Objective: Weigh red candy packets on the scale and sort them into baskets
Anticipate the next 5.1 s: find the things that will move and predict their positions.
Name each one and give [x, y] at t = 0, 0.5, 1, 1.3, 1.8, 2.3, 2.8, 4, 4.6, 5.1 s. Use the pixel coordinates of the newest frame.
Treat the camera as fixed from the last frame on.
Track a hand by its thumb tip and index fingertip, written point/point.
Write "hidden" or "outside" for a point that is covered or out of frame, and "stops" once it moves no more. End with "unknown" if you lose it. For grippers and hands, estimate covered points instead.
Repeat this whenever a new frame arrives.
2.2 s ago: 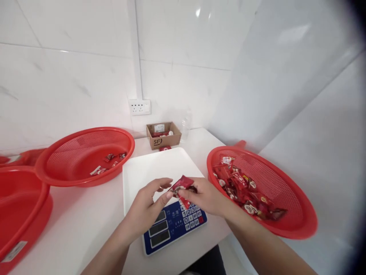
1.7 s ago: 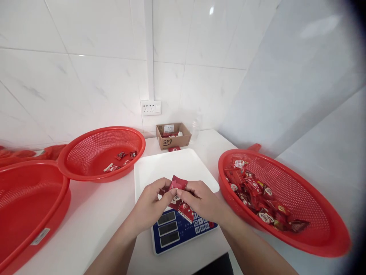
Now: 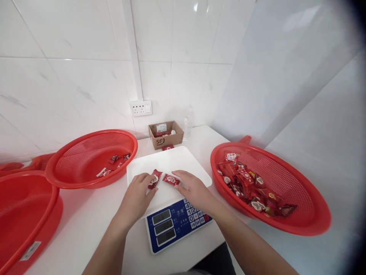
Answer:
left hand: [155, 186]/[158, 178] [160, 182]/[158, 173] [162, 184]/[161, 175] [162, 185]/[161, 176] [161, 185]/[161, 177] [176, 194]/[175, 173] [174, 186]/[162, 166] [134, 170]/[130, 167] [138, 171]/[134, 169] [139, 171]/[136, 169]
right hand: [177, 184]/[171, 172] [239, 196]/[225, 186] [238, 181]/[229, 169] [224, 187]/[212, 171] [230, 174]/[225, 172] [202, 161]/[206, 158] [170, 175]/[171, 174] [184, 171]/[174, 163] [170, 178]/[167, 176] [170, 180]/[164, 180]

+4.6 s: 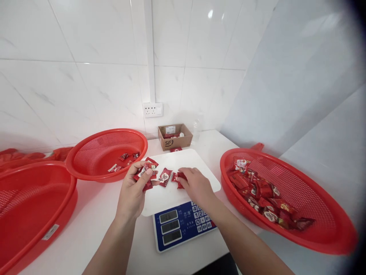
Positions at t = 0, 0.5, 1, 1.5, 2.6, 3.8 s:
dark red candy packet: [145, 180] [146, 180] [150, 178] [166, 186] hidden [170, 185]
red candy packet with white label: hidden hidden [192, 170] [192, 170] [183, 163] [178, 163]
bright red candy packet: hidden [175, 191] hidden hidden [182, 187] [182, 187]
left hand: [152, 168]/[148, 166] [154, 168]/[149, 166] [160, 173]/[157, 168] [179, 187]/[174, 182] [162, 182]/[168, 175] [172, 187]/[174, 181]
right hand: [179, 178]/[176, 176] [179, 181]/[173, 180] [168, 188]/[162, 184] [179, 181]/[181, 181] [187, 163]/[183, 163] [184, 176]/[179, 165]

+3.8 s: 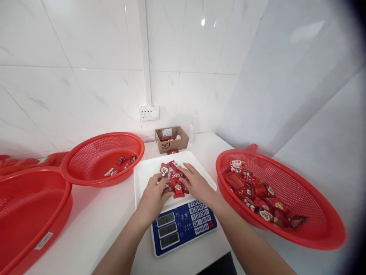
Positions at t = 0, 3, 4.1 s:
orange-red candy packet: hidden [238, 190] [194, 181]
left hand: [169, 189]/[170, 184] [162, 182]/[164, 178] [154, 176]/[156, 168]
right hand: [181, 178]/[176, 167] [234, 193]/[228, 187] [190, 179]/[185, 172]

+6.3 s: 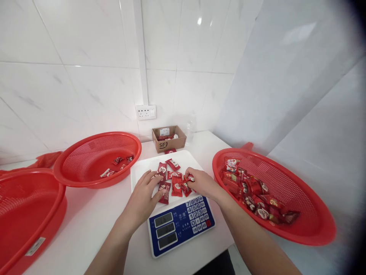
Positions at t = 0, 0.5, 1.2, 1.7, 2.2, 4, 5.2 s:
red plastic colander basket: [99, 159] [99, 159] [99, 159] [99, 159] [98, 167] outside outside
red plastic colander basket: [23, 217] [23, 217] [23, 217] [23, 217] [23, 217] hidden [93, 157]
orange-red candy packet: [189, 177] [231, 182] hidden hidden hidden hidden hidden
left hand: [161, 188]/[164, 178] [160, 186]/[161, 179] [135, 194]/[134, 185] [101, 185]/[99, 175] [55, 199]/[63, 191] unknown
right hand: [190, 183]/[187, 180] [225, 178]/[226, 177] [226, 189]/[223, 176] [214, 190]/[211, 179] [215, 192]/[213, 180] stops

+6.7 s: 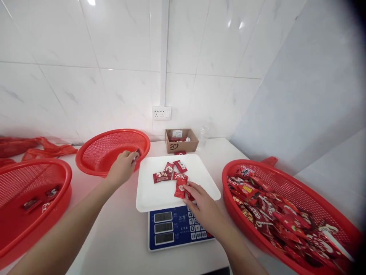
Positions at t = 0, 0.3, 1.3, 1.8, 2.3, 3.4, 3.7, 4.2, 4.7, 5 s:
red candy packet with white logo: [180, 177] [180, 177] [180, 177] [180, 177] [167, 163] hidden hidden hidden hidden hidden
dark red candy packet: [161, 176] [163, 176] [135, 157] [135, 157] hidden hidden hidden hidden hidden hidden
red candy packet with white label: [180, 166] [180, 166] [180, 166] [180, 166] [180, 166] [151, 146] [139, 155] stops
bright red candy packet: [181, 189] [181, 189] [181, 189] [181, 189] [181, 189] [181, 189] [181, 189] [180, 188] [176, 188] [172, 191]
small red candy packet: [189, 194] [189, 194] [189, 194] [189, 194] [189, 194] [189, 194] [189, 194] [191, 193] [186, 194] [178, 201]
left hand: [138, 162]/[141, 157] [162, 179]/[162, 172] [170, 171]/[176, 169] [162, 167]/[167, 163] [159, 166]/[167, 162] [147, 150]/[153, 148] [173, 177]/[172, 168] [179, 180]/[178, 180] [178, 180]/[175, 184] [177, 191]/[173, 187]
right hand: [186, 198]/[182, 187] [189, 196]/[186, 185] [192, 196]/[189, 185] [192, 196]/[189, 186] [192, 195]/[188, 186] [192, 195]/[188, 186] [193, 195]/[188, 187] [194, 194]/[189, 196] [181, 194]/[177, 186] [179, 206]/[173, 193]

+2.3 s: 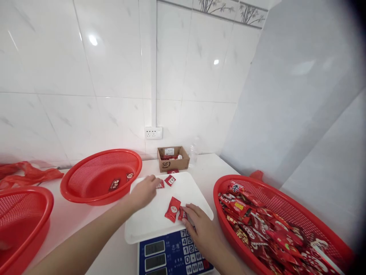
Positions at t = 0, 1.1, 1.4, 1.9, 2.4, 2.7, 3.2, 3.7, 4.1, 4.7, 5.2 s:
red candy packet with white label: [170, 180] [143, 166] [131, 176] stops
bright red candy packet: [173, 209] [173, 209] [173, 209] [172, 211] [167, 211] [164, 215] [113, 181] [103, 173] stops
small red candy packet: [182, 213] [182, 213] [182, 213] [183, 216] [177, 218] [168, 227] hidden hidden hidden hidden hidden
red and gold candy packet: hidden hidden hidden hidden hidden hidden hidden hidden hidden [163, 188] [146, 185]
red patterned candy packet: hidden hidden hidden hidden hidden hidden hidden hidden hidden [173, 207] [164, 204]
maroon candy packet with gold lettering: hidden hidden hidden hidden hidden hidden hidden hidden [240, 210] [172, 194] [176, 189]
left hand: [151, 187]/[159, 183] [139, 171]/[145, 169] [165, 199]/[164, 189] [171, 202]/[170, 202] [169, 202]/[166, 207] [167, 215]/[164, 211] [117, 175]/[113, 166] [142, 183]/[138, 172] [141, 187]/[139, 177] [158, 208]/[160, 190] [155, 211]/[158, 193]
right hand: [185, 218]/[181, 208] [185, 219]/[181, 209] [186, 219]/[181, 209] [186, 217]/[182, 220] [172, 218]/[168, 209] [170, 232]/[165, 218] [239, 223]/[233, 208] unknown

